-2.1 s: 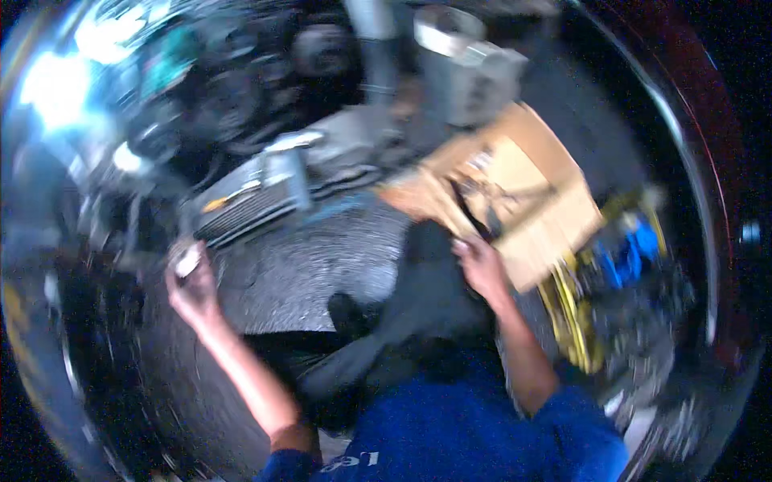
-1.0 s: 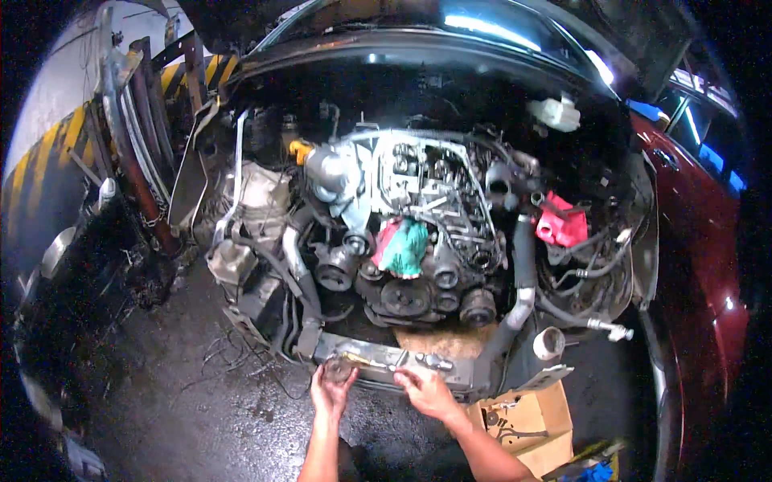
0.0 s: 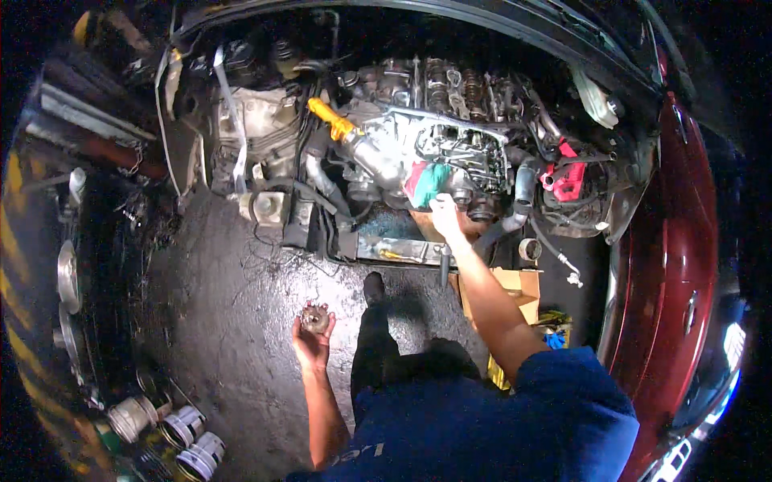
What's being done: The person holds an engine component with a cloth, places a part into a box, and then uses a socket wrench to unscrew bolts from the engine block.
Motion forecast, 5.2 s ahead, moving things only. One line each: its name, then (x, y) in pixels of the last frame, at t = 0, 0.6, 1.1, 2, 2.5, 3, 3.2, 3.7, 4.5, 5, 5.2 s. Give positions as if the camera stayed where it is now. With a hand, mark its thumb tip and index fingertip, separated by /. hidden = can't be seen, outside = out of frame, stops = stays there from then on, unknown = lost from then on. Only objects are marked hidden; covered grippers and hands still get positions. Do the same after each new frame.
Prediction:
round metal sprocket: (315, 319) (302, 291) (300, 282) (279, 273) (315, 237) hidden hidden hidden hidden hidden (512, 365)
dirty green and black cloth: hidden hidden hidden outside (300, 215) (449, 333) (504, 345) (515, 383) (490, 394) (508, 383) (518, 395)
left hand: (298, 319)/(309, 304) (286, 286)/(300, 276) (282, 276)/(297, 266) (262, 274)/(272, 256) (283, 236)/(310, 213) (428, 316)/(441, 304) (499, 350)/(502, 328) (535, 356)/(534, 327) (504, 339)/(501, 322) (518, 364)/(524, 337) (511, 360)/(524, 331)
right hand: (431, 199)/(433, 196) (422, 186)/(440, 179) (449, 178)/(455, 172) outside (349, 209)/(347, 172) (453, 291)/(454, 285) (521, 302)/(503, 302) (535, 350)/(525, 333) (506, 355)/(491, 337) (511, 349)/(518, 325) (528, 358)/(543, 335)

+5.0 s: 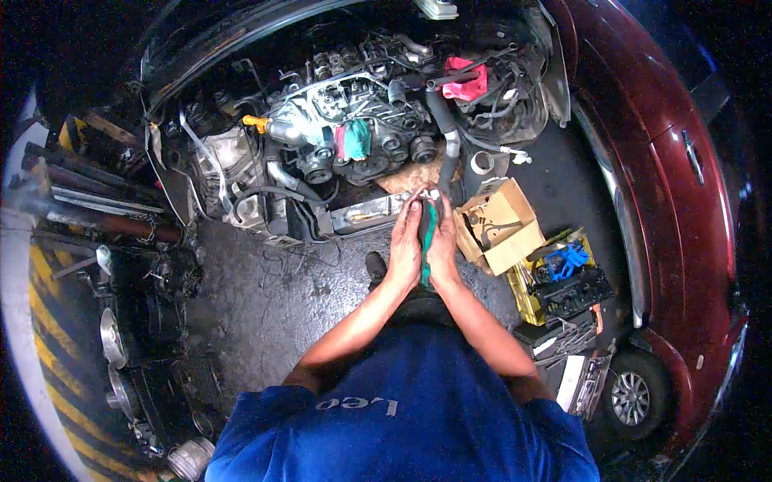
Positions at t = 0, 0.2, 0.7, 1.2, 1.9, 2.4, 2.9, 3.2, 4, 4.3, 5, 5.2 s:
round metal sprocket: hidden (415, 211) (410, 201) (415, 194) (422, 186) (410, 170) (414, 172) (404, 178) (395, 168) (381, 153) (376, 155) (368, 163)
dirty green and black cloth: (428, 235) (431, 235) (420, 240) (438, 234) (437, 224) (431, 211) (430, 217) (428, 216) (420, 212) (418, 189) (415, 211) (406, 205)
left hand: (414, 204)/(423, 188) (395, 197)/(412, 177) (396, 192)/(410, 177) (429, 211)/(433, 198) (431, 201)/(413, 156) (412, 173)/(403, 133) (408, 174)/(406, 133) (395, 174)/(395, 135) (386, 172)/(381, 136) (387, 168)/(381, 134) (379, 173)/(372, 137) (378, 176)/(373, 141)
right hand: (424, 207)/(427, 188) (435, 203)/(446, 180) (427, 211)/(430, 187) (455, 201)/(441, 203) (439, 186)/(426, 176) (436, 175)/(425, 167) (438, 186)/(425, 182) (431, 186)/(425, 180) (427, 183)/(418, 182) (426, 163)/(416, 158) (422, 180)/(412, 186) (419, 178)/(411, 179)

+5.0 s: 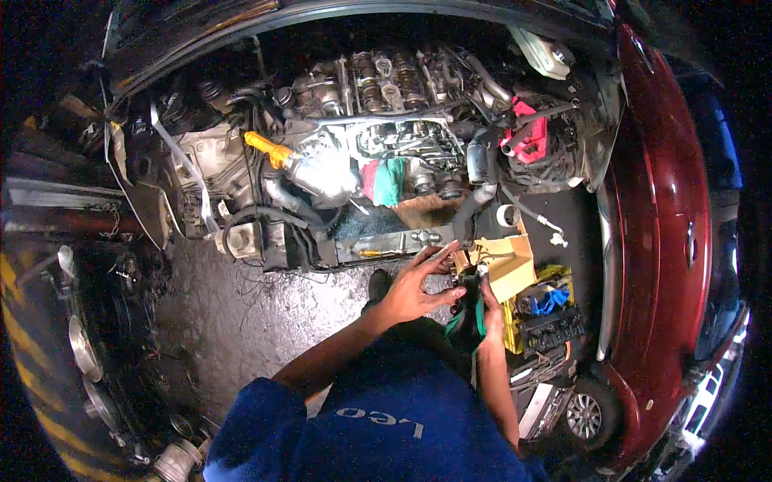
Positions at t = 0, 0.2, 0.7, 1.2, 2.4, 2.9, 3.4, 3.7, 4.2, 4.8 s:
round metal sprocket: (460, 272) (446, 278) (446, 283) (443, 272) hidden (469, 262) (466, 224) (452, 247) (464, 245) (473, 252)
dirty green and black cloth: (469, 312) (464, 309) (460, 318) (453, 311) (443, 343) (460, 339) (463, 322) (461, 331) (464, 327) (458, 330)
left hand: (461, 298)/(456, 243) (458, 299)/(456, 248) (438, 294)/(448, 251) (438, 270)/(451, 254) (470, 267)/(469, 265) (471, 261)/(469, 261) (465, 218)/(468, 215) (450, 244)/(447, 238) (462, 243)/(462, 240) (475, 254)/(471, 251)
right hand: (483, 282)/(467, 277) (485, 285)/(470, 274) (468, 284)/(462, 272) (469, 287)/(479, 278) (447, 325)/(445, 326) (461, 326)/(461, 329) (464, 309)/(463, 311) (462, 320)/(461, 322) stops

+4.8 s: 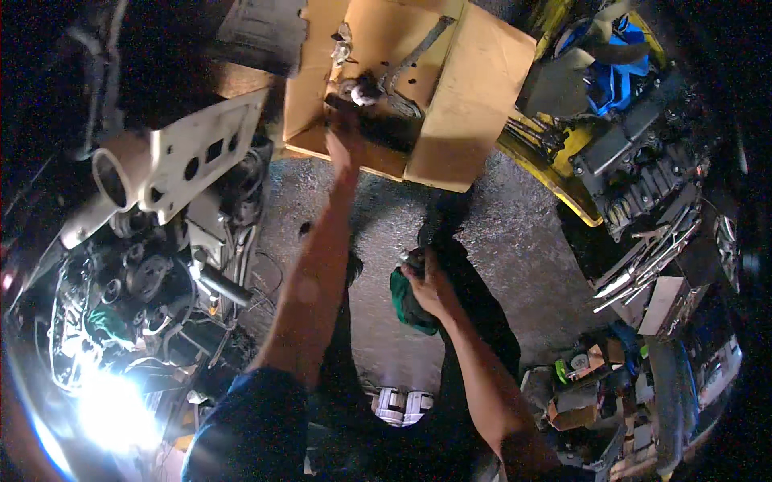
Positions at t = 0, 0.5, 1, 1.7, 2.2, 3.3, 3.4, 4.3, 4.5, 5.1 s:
dirty green and black cloth: (410, 295) (428, 327) (514, 330) (375, 365) (347, 372) (318, 399) (365, 383) (420, 363) (420, 364) (413, 365)
left hand: (349, 112)/(347, 108) (420, 363)/(422, 335) outside/(292, 468) unknown
right hand: (405, 265)/(418, 252) (409, 332)/(416, 323) (500, 311)/(503, 315) (352, 368)/(363, 339) (306, 369)/(330, 336) (299, 402)/(327, 382) (351, 391)/(383, 368) (414, 361)/(441, 346) (415, 361)/(443, 347) (408, 361)/(436, 350)

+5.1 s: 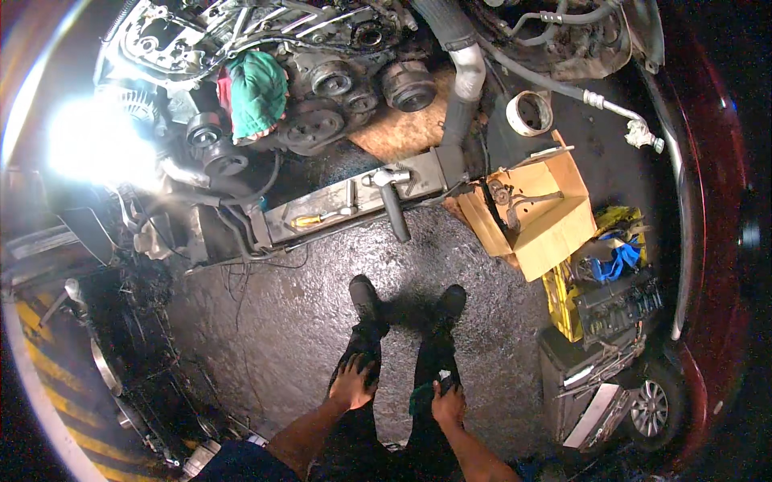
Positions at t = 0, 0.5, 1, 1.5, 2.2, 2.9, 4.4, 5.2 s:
dirty green and black cloth: (431, 393) (429, 392) (430, 392) (438, 387) (444, 383) (449, 371) (441, 375) (441, 352)
right hand: (436, 383)/(454, 385) (435, 383)/(453, 385) (436, 382)/(455, 383) (439, 379)/(456, 378) (446, 372)/(467, 371) (449, 363)/(473, 358) (440, 365)/(463, 357) (447, 323)/(484, 300)

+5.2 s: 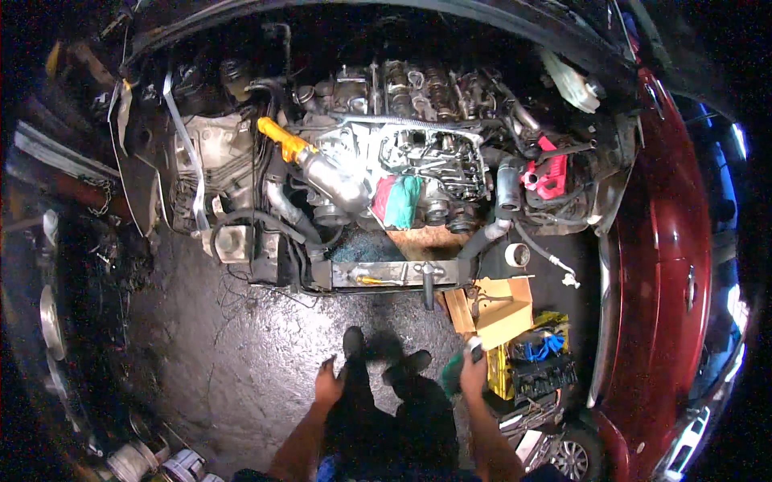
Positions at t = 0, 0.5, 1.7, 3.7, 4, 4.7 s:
dirty green and black cloth: (458, 368) (599, 77) (573, 13) (580, 10) (580, 13) (591, 27)
metal work lamp with yellow handle: (315, 163) (315, 163) (315, 163) (315, 163) (307, 166) (304, 119)
left hand: (343, 369)/(334, 356) (215, 73)/(203, 52) outside (245, 46)/(245, 22) (281, 173)/(297, 140) (281, 142)/(278, 114)
right hand: (467, 350)/(481, 343) (613, 57)/(626, 62) (569, 3)/(592, 12) (573, 8)/(586, 17) (569, 8)/(588, 6) (589, 28)/(597, 26)

